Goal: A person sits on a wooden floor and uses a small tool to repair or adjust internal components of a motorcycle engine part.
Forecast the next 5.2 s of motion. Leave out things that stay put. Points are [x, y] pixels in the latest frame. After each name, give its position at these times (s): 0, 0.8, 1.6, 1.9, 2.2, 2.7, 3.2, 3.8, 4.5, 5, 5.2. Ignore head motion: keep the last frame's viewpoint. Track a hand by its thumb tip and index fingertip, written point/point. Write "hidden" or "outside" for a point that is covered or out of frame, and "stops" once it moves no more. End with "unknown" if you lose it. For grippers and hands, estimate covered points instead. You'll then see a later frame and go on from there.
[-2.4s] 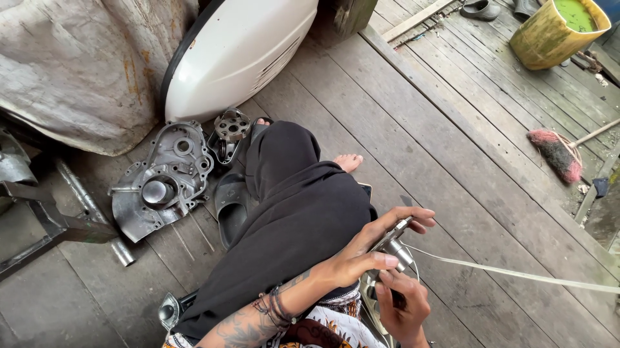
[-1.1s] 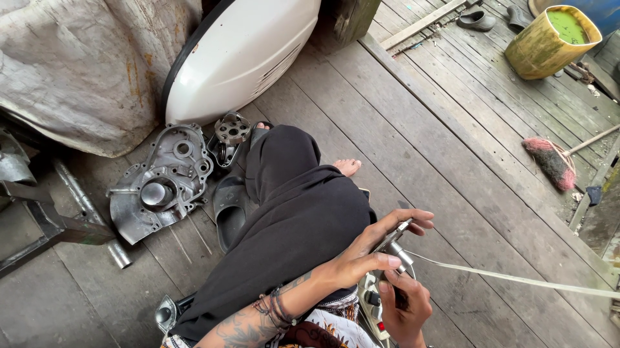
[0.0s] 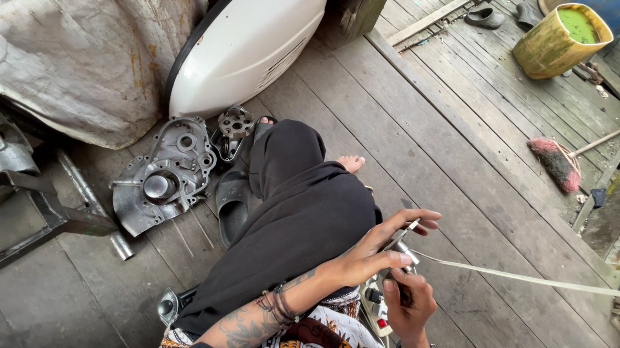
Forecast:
right hand: [389, 283]/[395, 275] [390, 284]/[395, 277] [385, 289]/[389, 282] [383, 291]/[388, 285] [384, 288]/[390, 282] [388, 285]/[394, 277] [382, 288]/[387, 283] [389, 285]/[394, 278] stops

